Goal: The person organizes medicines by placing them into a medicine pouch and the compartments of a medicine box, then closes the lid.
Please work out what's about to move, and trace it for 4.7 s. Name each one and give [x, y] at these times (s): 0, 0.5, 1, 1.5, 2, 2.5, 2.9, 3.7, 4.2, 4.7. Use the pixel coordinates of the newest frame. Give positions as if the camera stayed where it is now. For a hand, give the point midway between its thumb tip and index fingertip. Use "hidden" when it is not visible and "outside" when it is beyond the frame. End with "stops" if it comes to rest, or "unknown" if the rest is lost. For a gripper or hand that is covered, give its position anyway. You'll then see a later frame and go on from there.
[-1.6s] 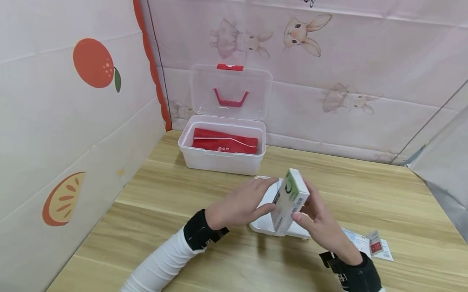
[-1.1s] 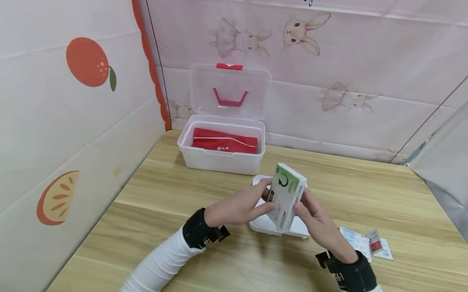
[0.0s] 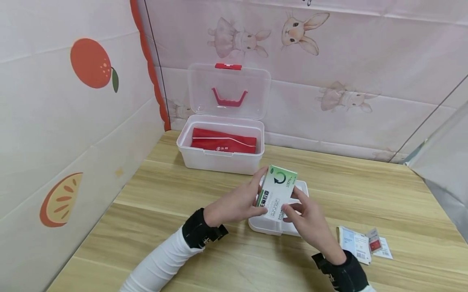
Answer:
green and white medicine carton: [276, 192] [268, 194] [266, 193] [263, 197] [263, 200] stops
left hand: [264, 188] [258, 184] [257, 186] [254, 187] [253, 189] [258, 190] [264, 205] stops
right hand: [280, 195] [279, 204] [277, 217] stops

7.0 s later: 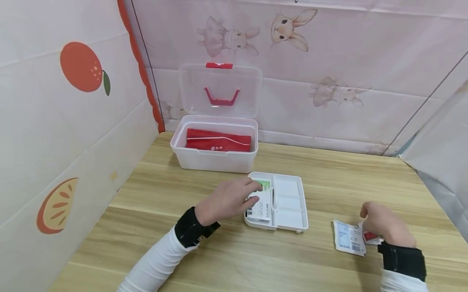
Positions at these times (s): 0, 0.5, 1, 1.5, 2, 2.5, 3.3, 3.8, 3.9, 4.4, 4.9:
small red and white sachets: hidden [318, 188] [276, 200] [274, 204] [297, 204] [291, 211] [288, 217] stops
white and blue medicine packets: [349, 238] [349, 238] [349, 238] [349, 238] [349, 238] [349, 238] [349, 238] [349, 238] [349, 238] [344, 237] [334, 224]
left hand: [257, 195] [263, 195] [271, 204] [271, 202] [270, 218] [267, 226] [270, 233] [269, 232] [269, 231] [269, 229] [270, 224]

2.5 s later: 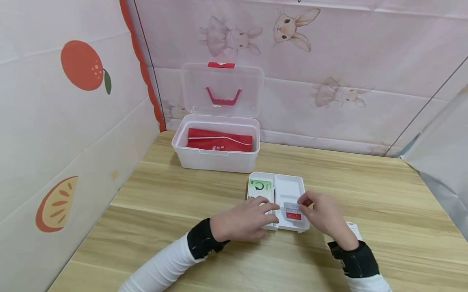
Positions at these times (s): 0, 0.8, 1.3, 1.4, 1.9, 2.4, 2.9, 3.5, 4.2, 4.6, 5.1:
white and blue medicine packets: [354, 231] [354, 231] [354, 231] [354, 231] [349, 238] [338, 225] [299, 202] [303, 194] [295, 187] [288, 187] [291, 189]
left hand: [269, 227] [272, 233] [271, 232] [271, 232] [271, 230] [271, 224] [280, 196] [272, 187] stops
right hand: [296, 205] [291, 211] [306, 207] [315, 207] [337, 228] [333, 215] [290, 199] [281, 193] [274, 185] stops

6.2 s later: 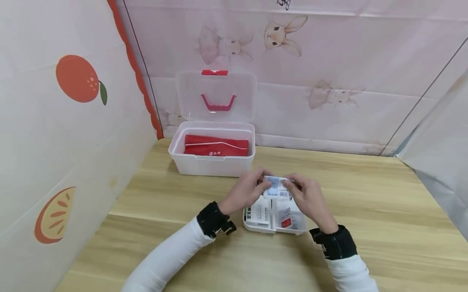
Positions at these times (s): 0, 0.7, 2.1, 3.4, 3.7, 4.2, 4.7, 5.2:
white and blue medicine packets: [277, 188] [287, 182] [287, 188] [286, 189] stops
left hand: [270, 180] [277, 174] [278, 193] [278, 199] [277, 199] [276, 200] [272, 192] [236, 205]
right hand: [280, 181] [291, 175] [287, 184] [288, 194] [288, 191] [288, 194] [286, 192] [292, 208]

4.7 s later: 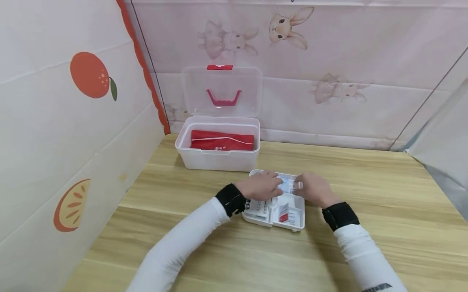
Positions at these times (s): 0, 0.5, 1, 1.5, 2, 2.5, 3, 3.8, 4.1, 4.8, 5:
green and white medicine carton: [257, 206] [257, 206] [252, 200] [233, 182] [185, 130] [187, 121] [188, 128] [188, 127] [189, 128] [190, 134] [190, 134]
small red and white sachets: [286, 214] [286, 214] [286, 217] [278, 202] [223, 144] [218, 132] [218, 137] [217, 135] [218, 138] [217, 141] [217, 142]
white and blue medicine packets: [290, 186] [289, 186] [290, 185] [284, 164] [230, 117] [223, 113] [221, 120] [220, 119] [221, 120] [219, 125] [219, 125]
white compartment tray: [274, 201] [273, 202] [273, 203] [263, 185] [211, 132] [207, 123] [206, 130] [205, 129] [205, 130] [206, 135] [206, 135]
left hand: [276, 187] [240, 200] [243, 201] [228, 182] [179, 134] [179, 126] [177, 135] [176, 134] [176, 136] stops
right hand: [290, 187] [296, 203] [297, 203] [290, 185] [235, 138] [225, 126] [223, 133] [223, 131] [223, 133] [221, 138] [221, 137]

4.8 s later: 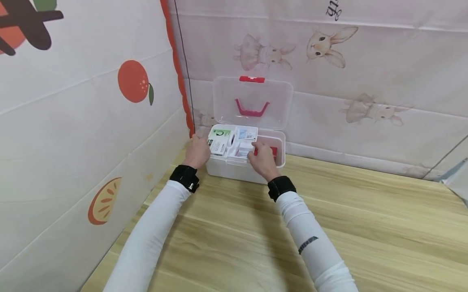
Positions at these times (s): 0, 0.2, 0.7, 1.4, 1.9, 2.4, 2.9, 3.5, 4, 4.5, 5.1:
left hand: [203, 143] [204, 144] [203, 146] [205, 147] [205, 144] [203, 146] [201, 132] [212, 121] [210, 116] [210, 119] [205, 121]
right hand: [248, 148] [247, 147] [247, 149] [246, 151] [246, 152] [251, 150] [284, 140] [280, 126] [282, 127] stops

